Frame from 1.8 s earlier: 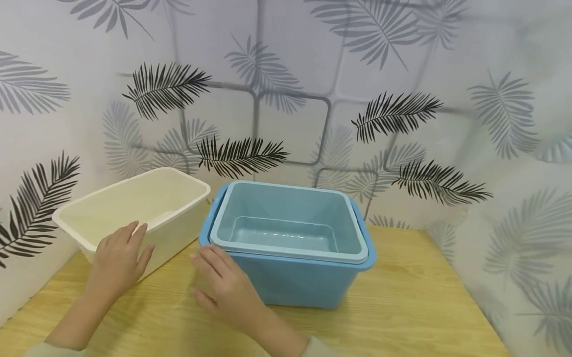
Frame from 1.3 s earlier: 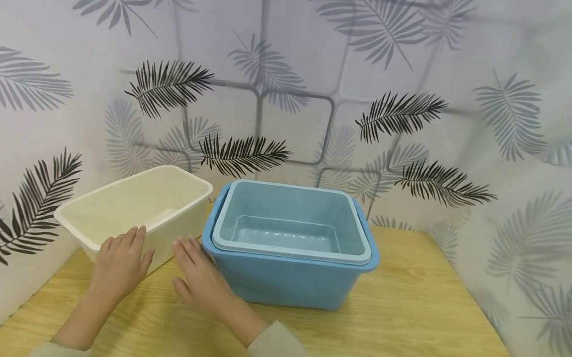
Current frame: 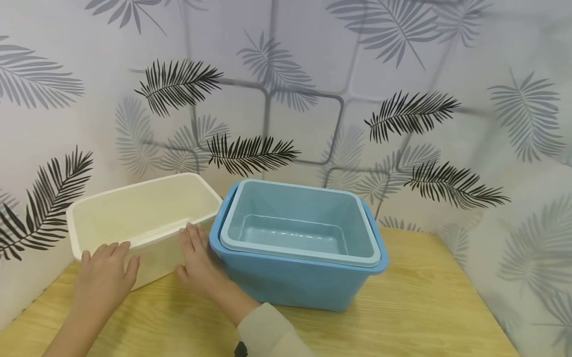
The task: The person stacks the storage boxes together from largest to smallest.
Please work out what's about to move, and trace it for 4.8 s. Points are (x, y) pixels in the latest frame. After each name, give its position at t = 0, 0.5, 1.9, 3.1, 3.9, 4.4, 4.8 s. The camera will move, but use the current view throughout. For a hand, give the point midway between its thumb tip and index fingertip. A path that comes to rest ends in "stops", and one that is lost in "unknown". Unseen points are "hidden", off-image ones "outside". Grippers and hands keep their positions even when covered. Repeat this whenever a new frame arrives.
white plastic storage box: (145, 225) (142, 230) (126, 247) (114, 208) (115, 181) (128, 165) (157, 160)
left hand: (148, 245) (144, 250) (101, 274) (92, 230) (89, 200) (98, 184) (119, 180)
right hand: (191, 241) (189, 243) (187, 252) (181, 216) (187, 195) (197, 180) (216, 175)

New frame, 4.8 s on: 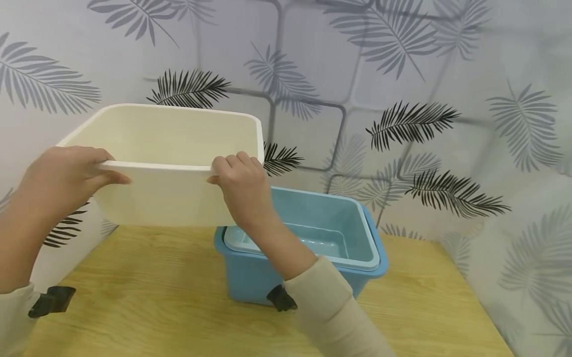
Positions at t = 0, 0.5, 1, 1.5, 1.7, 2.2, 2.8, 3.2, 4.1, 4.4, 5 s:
white plastic storage box: (168, 163) (203, 169) (227, 171) (250, 170) (262, 168) (289, 169) (306, 175) (313, 181) (309, 200) (307, 203) (306, 208)
left hand: (132, 181) (166, 186) (194, 187) (217, 183) (229, 183) (256, 184) (275, 186) (282, 192) (280, 209) (280, 212) (280, 219)
right hand: (223, 177) (252, 183) (274, 187) (295, 185) (306, 184) (331, 186) (348, 190) (354, 196) (349, 213) (347, 217) (344, 225)

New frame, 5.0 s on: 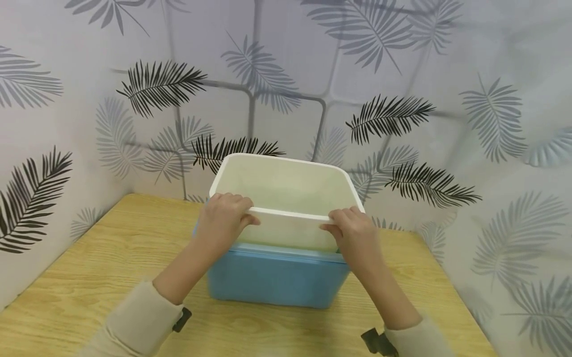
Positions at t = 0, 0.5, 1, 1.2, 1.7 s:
white plastic storage box: (285, 204) (285, 211) (284, 216) stops
left hand: (259, 216) (259, 223) (260, 229) (260, 231) (257, 236)
right hand: (323, 220) (321, 229) (320, 235) stops

